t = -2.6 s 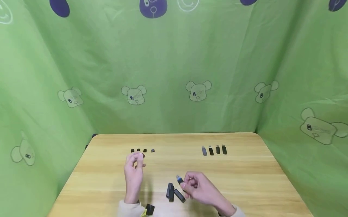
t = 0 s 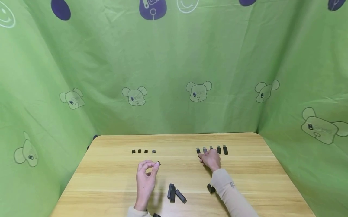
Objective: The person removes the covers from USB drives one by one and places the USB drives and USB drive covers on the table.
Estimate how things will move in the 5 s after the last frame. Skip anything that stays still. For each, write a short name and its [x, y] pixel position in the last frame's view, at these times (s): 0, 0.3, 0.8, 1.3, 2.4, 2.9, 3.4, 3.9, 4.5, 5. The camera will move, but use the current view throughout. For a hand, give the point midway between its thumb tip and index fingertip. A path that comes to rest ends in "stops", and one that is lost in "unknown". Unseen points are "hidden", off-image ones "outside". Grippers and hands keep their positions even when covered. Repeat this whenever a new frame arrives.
black USB cover: [159, 163] [159, 163] [160, 157] [162, 151] stops
left hand: [167, 163] [167, 163] [168, 157] [170, 151] [171, 151] [171, 152] [170, 153] [170, 150] [163, 147] [159, 155]
right hand: [208, 156] [208, 155] [208, 149] [206, 150] [206, 171] [206, 175] [207, 176] [208, 176] [205, 170] [196, 170]

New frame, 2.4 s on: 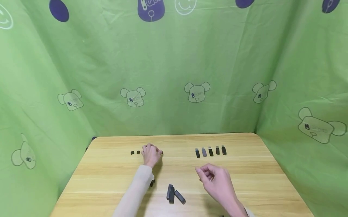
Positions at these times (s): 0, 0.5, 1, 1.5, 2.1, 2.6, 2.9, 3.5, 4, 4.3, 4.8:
left hand: [170, 152] [169, 153] [169, 154] [168, 150] [161, 148] [158, 156] [159, 161] [162, 165] [162, 166] stops
right hand: [205, 171] [204, 175] [205, 176] [206, 176] [204, 170] [195, 170] [191, 174] [189, 189] [191, 196] [192, 194] [196, 194]

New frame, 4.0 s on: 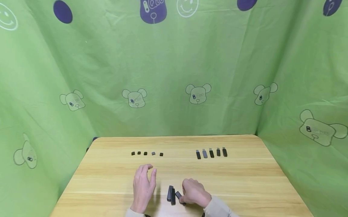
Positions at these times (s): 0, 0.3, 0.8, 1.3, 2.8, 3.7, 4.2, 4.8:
black USB drive: [181, 198] [183, 196] [184, 194] [184, 175] [173, 167] [171, 166] [172, 165] [183, 165]
black USB cover: [178, 193] [179, 192] [181, 191] [180, 171] [169, 162] [168, 161] [168, 161] [146, 149]
left hand: [163, 167] [162, 167] [160, 167] [163, 165] [178, 162] [177, 161] [178, 161] [154, 148]
right hand: [191, 197] [193, 196] [196, 195] [193, 175] [180, 170] [179, 170] [181, 169] [191, 169]

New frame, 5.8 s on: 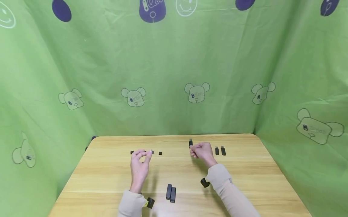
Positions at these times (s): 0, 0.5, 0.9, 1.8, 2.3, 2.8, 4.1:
black USB drive: [191, 144] [190, 150] [191, 154] stops
black USB cover: [152, 152] [151, 152] [152, 153] [156, 153] [163, 149] [166, 149] [165, 154]
left hand: [160, 152] [160, 153] [160, 154] [164, 154] [170, 150] [173, 149] [173, 153]
right hand: [199, 147] [198, 154] [198, 157] [199, 156] [197, 151] [196, 152] [195, 170]

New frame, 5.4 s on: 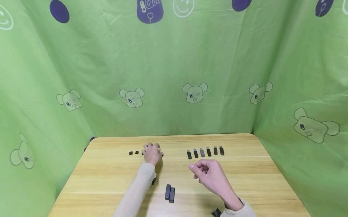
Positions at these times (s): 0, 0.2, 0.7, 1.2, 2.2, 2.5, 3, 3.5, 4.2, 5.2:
black USB drive: [172, 197] [172, 197] [172, 197] [172, 197] [172, 196] [172, 193] [174, 189] [173, 168] [171, 169] [170, 167]
black USB cover: [173, 189] [173, 189] [173, 189] [173, 189] [173, 189] [173, 187] [175, 183] [174, 161] [171, 161] [167, 159]
left hand: [170, 150] [168, 147] [164, 155] [159, 160] [158, 164] [159, 165] [161, 167] [170, 162] [180, 159] [176, 159]
right hand: [198, 169] [198, 167] [189, 170] [183, 184] [181, 193] [181, 192] [183, 188] [182, 166] [180, 166] [178, 171]

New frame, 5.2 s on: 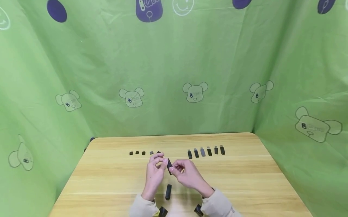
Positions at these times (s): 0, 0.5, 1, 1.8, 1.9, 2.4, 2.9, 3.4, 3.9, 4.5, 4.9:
black USB drive: [170, 168] [177, 169] [184, 147] [184, 152] [184, 153] stops
black USB cover: [167, 160] [149, 145] [154, 149] [154, 153] [154, 153] [156, 154] [158, 154] [159, 154] [162, 152] [166, 152] [168, 155]
left hand: [176, 160] [158, 145] [162, 150] [163, 154] [163, 154] [164, 154] [166, 155] [167, 155] [170, 153] [174, 152] [175, 154]
right hand: [179, 172] [186, 171] [193, 151] [194, 155] [194, 156] [195, 157] [195, 157] [194, 157] [197, 152] [197, 153] [195, 157]

